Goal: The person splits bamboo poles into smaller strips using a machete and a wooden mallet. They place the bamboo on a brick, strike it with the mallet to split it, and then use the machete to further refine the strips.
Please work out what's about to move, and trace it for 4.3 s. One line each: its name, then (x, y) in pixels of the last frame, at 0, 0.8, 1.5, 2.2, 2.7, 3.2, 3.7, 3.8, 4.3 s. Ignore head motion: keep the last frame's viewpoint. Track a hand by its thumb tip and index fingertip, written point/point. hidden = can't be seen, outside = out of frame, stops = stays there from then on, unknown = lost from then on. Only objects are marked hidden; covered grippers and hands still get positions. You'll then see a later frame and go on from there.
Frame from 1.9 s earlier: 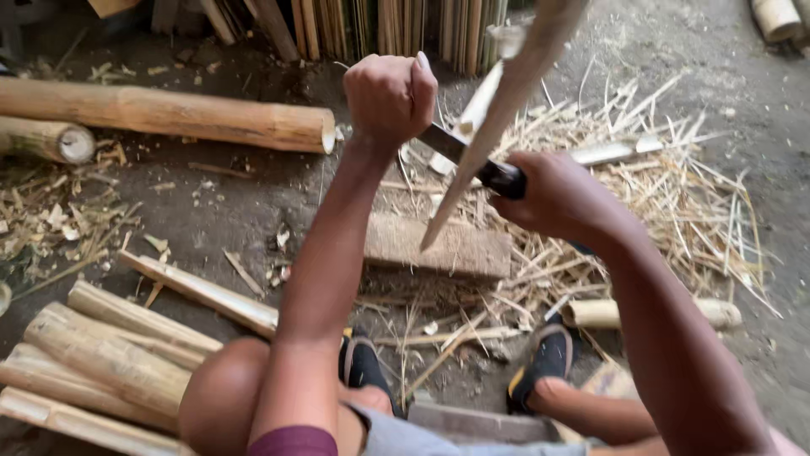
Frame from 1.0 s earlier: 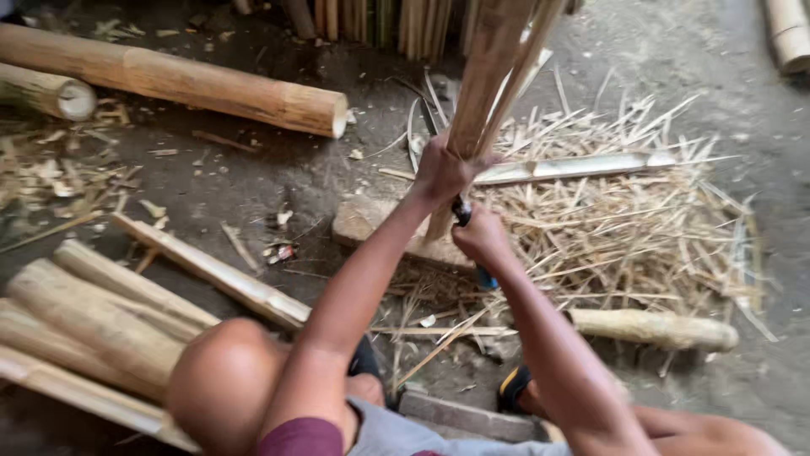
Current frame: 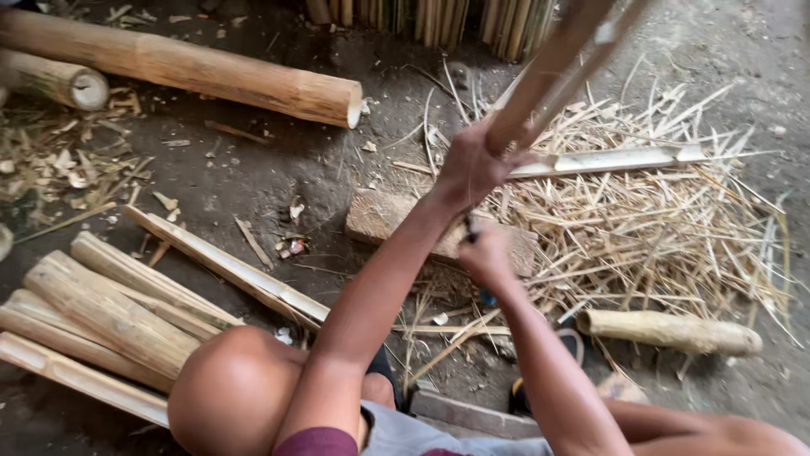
machete with black and blue handle: (468, 222) (562, 222) (578, 190) (470, 160) (264, 257) (383, 201) (531, 195) (529, 186) (530, 184)
split bamboo length: (519, 114) (557, 128) (541, 175) (410, 159) (183, 267) (222, 262) stops
left hand: (531, 145)/(523, 113) (568, 142)/(544, 120) (484, 195)/(481, 180) (383, 204)/(372, 211) (255, 277)/(259, 286) (367, 226)/(359, 220) (459, 153)/(448, 143) (463, 150)/(445, 128) (482, 179)/(471, 186)
right hand: (463, 252)/(468, 243) (521, 248)/(522, 256) (539, 215)/(542, 224) (438, 209)/(447, 215) (279, 294)/(295, 286) (376, 244)/(389, 246) (504, 216)/(508, 225) stops

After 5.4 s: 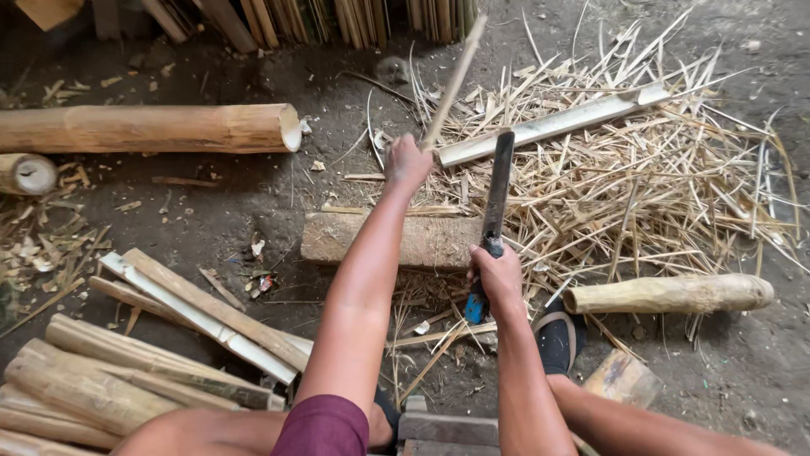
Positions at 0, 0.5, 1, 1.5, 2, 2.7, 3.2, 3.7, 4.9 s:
machete with black and blue handle: (495, 213) (471, 180) (485, 189) (452, 197) (492, 165) (474, 245) (482, 180) (419, 212) (441, 164)
split bamboo half with pale inside: (451, 91) (421, 102) (420, 87) (342, 98) (326, 142) (274, 166) (395, 200) (431, 227) (431, 180)
left hand: (424, 153)/(416, 146) (392, 159)/(373, 131) (419, 152)/(389, 130) (380, 126)/(357, 96) (355, 136)/(325, 111) (294, 144)/(243, 119) (396, 198)/(393, 168) (429, 236)/(421, 223) (426, 195)/(416, 171)
right hand: (472, 249)/(478, 257) (453, 213)/(462, 222) (461, 225)/(473, 231) (438, 259)/(449, 250) (446, 262)/(459, 264) (466, 279)/(474, 281) (469, 282)/(483, 261) (437, 330)/(449, 313) (456, 251)/(474, 240)

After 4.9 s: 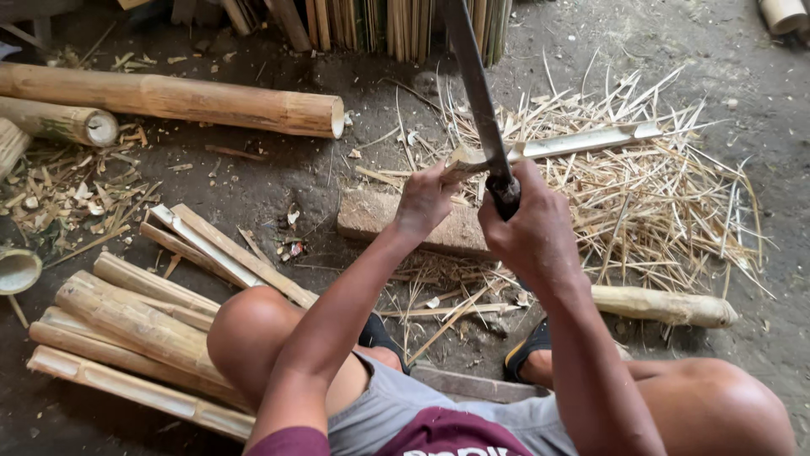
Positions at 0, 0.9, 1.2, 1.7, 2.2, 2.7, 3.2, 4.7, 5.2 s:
machete with black and blue handle: (487, 127) (525, 20) (464, 42) (440, 45) (430, 92) (426, 158) (417, 182) (477, 189) (492, 150)
split bamboo half with pale inside: (463, 165) (485, 89) (462, 94) (446, 95) (441, 97) (413, 87) (426, 118) (402, 159) (414, 124)
left hand: (457, 178)/(451, 157) outside outside outside (405, 1)/(397, 36) (396, 98)/(389, 117) (380, 82)/(393, 75) (431, 213)/(410, 207) (455, 157)/(430, 166)
right hand: (492, 197)/(506, 190) (531, 91)/(543, 77) (514, 92)/(516, 78) (489, 102)/(496, 99) (481, 124)/(485, 130) (453, 183)/(461, 189) (448, 213)/(454, 206) (466, 222)/(473, 225) (488, 179)/(493, 183)

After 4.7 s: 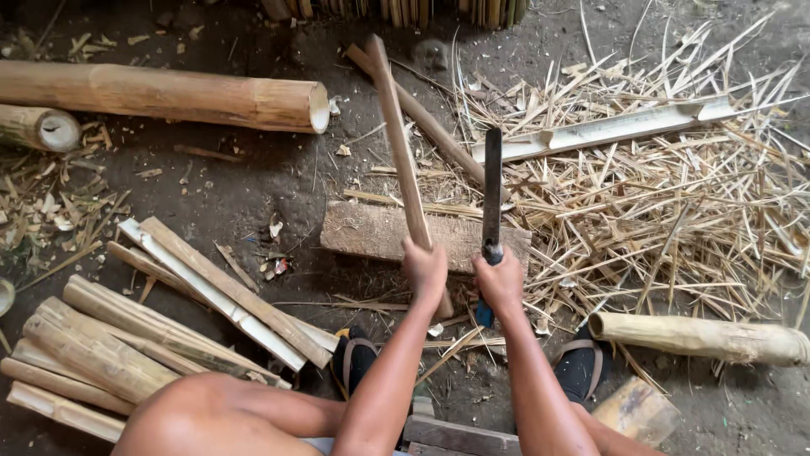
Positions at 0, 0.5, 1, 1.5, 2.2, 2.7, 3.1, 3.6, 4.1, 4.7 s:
machete with black and blue handle: (492, 215) (513, 166) (505, 149) (278, 234) (400, 198) (581, 178) (634, 165) (668, 163) (592, 242) (494, 271)
split bamboo half with pale inside: (405, 171) (423, 119) (392, 108) (204, 224) (201, 278) stops
long split bamboo half with pale inside: (602, 129) (602, 129) (602, 129) (602, 129) (602, 129) (602, 129) (583, 134) (583, 57) (490, 207) (474, 232)
left hand: (437, 239)/(414, 228) (470, 161)/(440, 169) (424, 146)/(413, 152) (249, 273)/(246, 267) (370, 231)/(369, 231) (540, 164)/(543, 164) (570, 140)/(565, 141) (572, 126)/(539, 86) (492, 243)/(492, 233) (466, 255)/(479, 229)
right hand: (477, 255)/(485, 257) (506, 204)/(513, 207) (484, 194)/(496, 200) (293, 277)/(307, 271) (390, 246)/(404, 248) (552, 199)/(555, 207) (600, 187)/(602, 195) (611, 203)/(615, 214) (535, 364)/(559, 348) (489, 400)/(513, 363)

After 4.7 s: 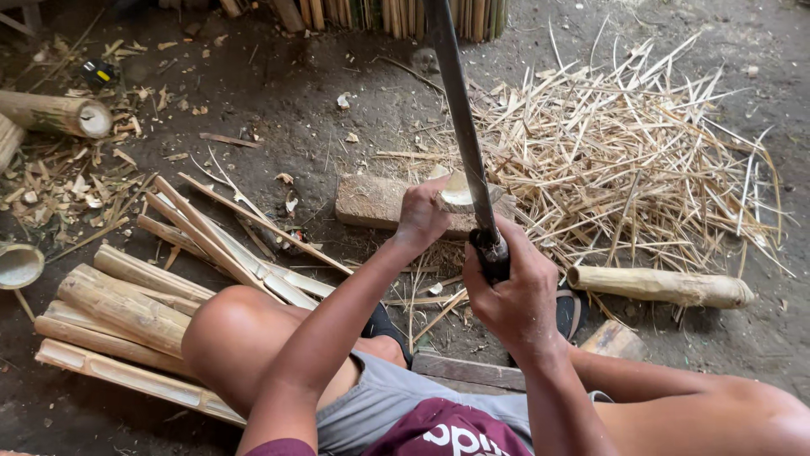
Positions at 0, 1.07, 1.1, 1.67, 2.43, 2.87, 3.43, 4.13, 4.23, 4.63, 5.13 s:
machete with black and blue handle: (468, 146) (474, 110) (469, 105) (430, 38) (455, 46) (455, 47) outside (437, 138) (438, 155) (477, 104) (445, 182)
long split bamboo half with pale inside: (456, 194) (458, 165) (457, 164) (437, 104) (454, 112) (470, 96) (485, 29) (504, 57) (492, 71) (554, 71) (459, 87)
left hand: (449, 202)/(459, 178) (464, 170)/(463, 158) (464, 168)/(462, 154) (389, 56)/(389, 64) outside outside outside (435, 61)/(424, 90) (433, 77)/(424, 104) (453, 120)/(438, 33) (476, 104)/(462, 88)
right hand: (470, 249)/(485, 215) (482, 198)/(498, 193) (482, 197)/(497, 191) (473, 130)/(485, 126) (508, 121)/(518, 107) (515, 115)/(519, 113) (520, 60)/(534, 60) (466, 169)/(471, 155) (463, 188)/(468, 177) (486, 172)/(500, 170) (458, 213)/(470, 207)

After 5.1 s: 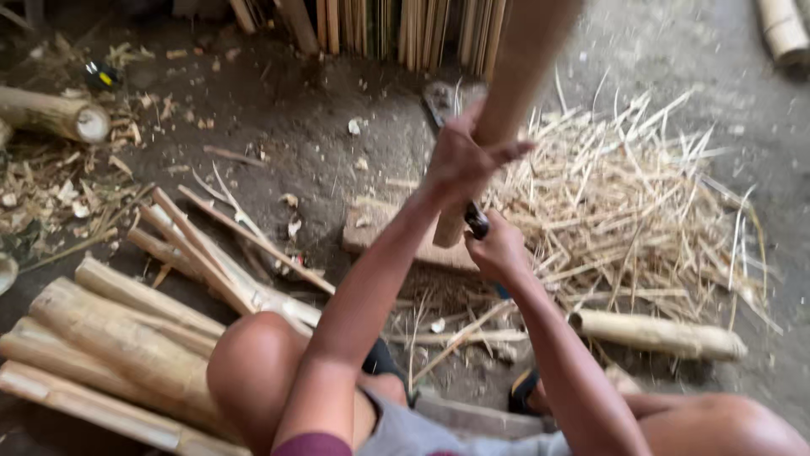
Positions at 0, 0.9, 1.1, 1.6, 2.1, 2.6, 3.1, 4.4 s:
machete with black and blue handle: (466, 203) (456, 263) (443, 255) (328, 250) (308, 242) (474, 205) (482, 232) (446, 228)
long split bamboo half with pale inside: (500, 114) (488, 109) (410, 127) (224, 224) (248, 225) (431, 133) (494, 191) (456, 209)
left hand: (518, 133)/(503, 115) (506, 113)/(492, 123) (436, 73)/(432, 88) (185, 191)/(190, 202) (204, 153)/(202, 158) (441, 79)/(443, 103) (485, 121)/(478, 153) (418, 141)/(413, 188)
right hand: (476, 234)/(488, 229) (451, 275)/(463, 269) (436, 277)/(445, 280) (334, 289)/(345, 286) (312, 276)/(326, 273) (473, 264)/(482, 253) (497, 303)/(500, 291) (464, 305)/(474, 296)

